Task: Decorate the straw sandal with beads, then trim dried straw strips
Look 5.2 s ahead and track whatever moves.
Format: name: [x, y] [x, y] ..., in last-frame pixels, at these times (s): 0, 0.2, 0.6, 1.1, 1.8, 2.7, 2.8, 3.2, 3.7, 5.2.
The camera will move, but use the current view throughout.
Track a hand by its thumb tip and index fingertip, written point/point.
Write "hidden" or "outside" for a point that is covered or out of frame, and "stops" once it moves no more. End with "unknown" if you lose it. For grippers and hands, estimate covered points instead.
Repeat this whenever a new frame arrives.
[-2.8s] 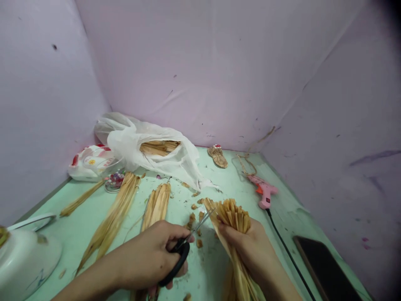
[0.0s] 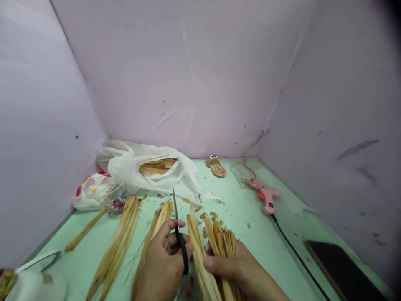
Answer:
black-handled scissors: [179, 231] [172, 223] [176, 233] [166, 217] [182, 227] [183, 229] [183, 229] [178, 227] [171, 237] [145, 211]
thick bundle of straw strips: [224, 260] [230, 254] [234, 252] [217, 270] [212, 272] [214, 274] [214, 275] [210, 278] [246, 256] [244, 258]
pale straw strip: [200, 259] [209, 248] [215, 250] [202, 268] [199, 280] hidden hidden hidden hidden hidden
left hand: [197, 240]/[183, 226] [185, 235]/[180, 221] [176, 252]/[181, 240] [179, 231]/[172, 212] [187, 242]/[184, 221] [197, 247]/[186, 223] [196, 249]/[186, 223] [192, 243]/[181, 221] [174, 253]/[181, 240] [144, 223]/[147, 218]
right hand: [205, 265]/[197, 249] [212, 255]/[206, 243] [219, 254]/[214, 242] [202, 272]/[192, 250] [199, 271]/[186, 248] [200, 279]/[192, 253] [199, 273]/[192, 250] [197, 286]/[188, 257] [227, 245]/[225, 235] [232, 242]/[233, 229]

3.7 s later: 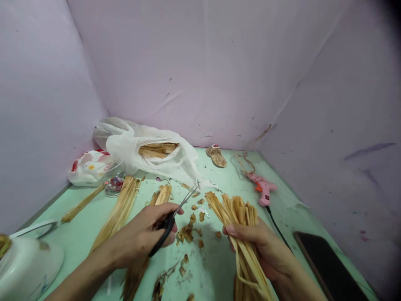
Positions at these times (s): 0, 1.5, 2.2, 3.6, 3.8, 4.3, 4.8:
black-handled scissors: [172, 217] [145, 191] [136, 184] [170, 232] [170, 232] [173, 232] [179, 233]
thick bundle of straw strips: [245, 240] [244, 242] [235, 239] [238, 232] [237, 234] [237, 234] [232, 237]
tapered straw strip: hidden hidden [141, 232] [216, 238] [217, 239] [217, 239] [219, 242]
left hand: [174, 233]/[182, 221] [144, 202]/[147, 198] [144, 197]/[143, 181] [168, 249]/[185, 236] [164, 252]/[182, 238] [171, 255]/[186, 237] [177, 257]/[190, 238]
right hand: [227, 229]/[225, 220] [233, 227]/[233, 216] [217, 228]/[215, 220] [222, 236]/[218, 225] [224, 237]/[218, 225] [224, 238]/[218, 226] [217, 235]/[213, 226]

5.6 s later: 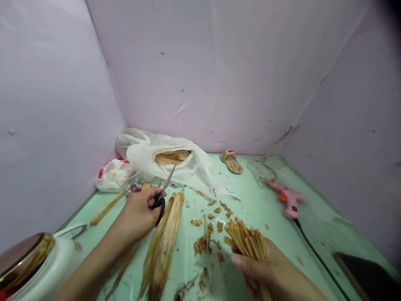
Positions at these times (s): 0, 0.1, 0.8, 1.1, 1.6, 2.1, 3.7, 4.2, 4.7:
black-handled scissors: [162, 194] [160, 194] [166, 202] [163, 205] [159, 195] [207, 242] [204, 249] [200, 248] [199, 254]
thick bundle of straw strips: [253, 258] [256, 254] [259, 251] [258, 250] [255, 253] [241, 258] [260, 254] [259, 255] [255, 259]
wide straw strip: [168, 238] [168, 238] [168, 238] [160, 240] [171, 229] [232, 258] [244, 253] [237, 252] [229, 252]
left hand: [167, 209]/[167, 200] [164, 210]/[165, 203] [161, 211]/[166, 207] [154, 214]/[159, 206] [166, 209]/[163, 192] [228, 256]/[210, 238] [204, 280]/[216, 268] [199, 279]/[214, 270] [196, 287]/[214, 276]
right hand: [230, 252]/[237, 258] [232, 245]/[237, 252] [235, 238]/[240, 245] [235, 239]/[241, 248] [233, 239]/[237, 244] [227, 248]/[216, 241] [234, 246]/[231, 236] [234, 256]/[230, 245] [232, 269]/[234, 267]

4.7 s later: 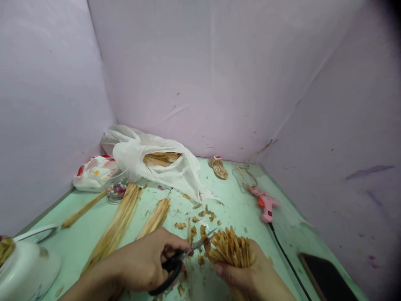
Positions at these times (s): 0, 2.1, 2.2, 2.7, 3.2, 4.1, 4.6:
black-handled scissors: [182, 256] [144, 202] [144, 202] [145, 203] [140, 204] [131, 207] [135, 197]
thick bundle of straw strips: [234, 259] [239, 250] [240, 250] [238, 253] [238, 257] stops
loose bunch of long straw strips: [117, 224] [116, 249] [128, 244] [140, 243] [134, 245] stops
left hand: [177, 289]/[195, 278] [137, 212]/[146, 207] [140, 214]/[149, 206] [145, 218]/[149, 209] [134, 211]/[138, 201] [121, 216]/[127, 209] [127, 206]/[130, 199]
right hand: [212, 270]/[214, 268] [224, 250]/[220, 252] [224, 250]/[222, 251] [222, 250]/[221, 253] stops

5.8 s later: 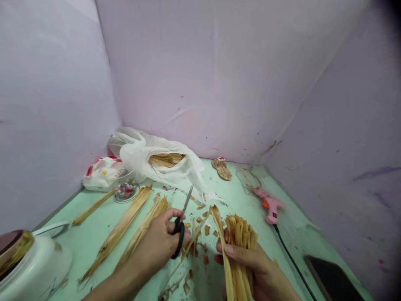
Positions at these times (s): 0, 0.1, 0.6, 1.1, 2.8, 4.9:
black-handled scissors: [181, 220] [190, 235] [187, 237] [181, 227] [187, 248] [144, 193]
thick bundle of straw strips: [239, 253] [237, 253] [238, 255] [223, 260] [247, 251] [248, 253]
thin straw strip: [191, 242] [200, 236] [218, 239] [200, 261] [224, 230] hidden
left hand: [193, 232]/[184, 220] [204, 249]/[194, 232] [207, 244]/[193, 235] [201, 240]/[186, 219] [189, 270]/[198, 265] [142, 203]/[143, 199]
right hand: [226, 245]/[221, 236] [225, 244]/[216, 231] [223, 251]/[216, 241] [211, 275]/[194, 251] [230, 238]/[232, 240] [229, 255]/[227, 240]

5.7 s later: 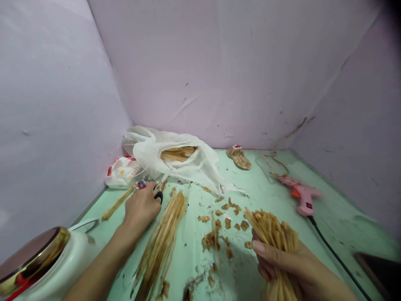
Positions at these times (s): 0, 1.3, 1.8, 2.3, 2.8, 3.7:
black-handled scissors: [159, 192] [205, 233] [202, 233] [211, 245] [211, 247] [213, 251]
thick bundle of straw strips: [278, 250] [262, 264] [281, 255] [276, 258] [284, 258] [288, 258]
long golden straw strip: [160, 186] [228, 256] [260, 245] [249, 247] [251, 237] [253, 244]
left hand: [155, 195]/[157, 189] [227, 244]/[209, 223] [215, 249]/[215, 231] [222, 275]/[227, 272] [220, 272]/[230, 265] [216, 273]/[228, 269]
right hand: [251, 239]/[260, 249] [239, 249]/[230, 238] [255, 238]/[250, 227] [253, 249]/[245, 237] [260, 246]/[254, 231] [256, 246]/[263, 243]

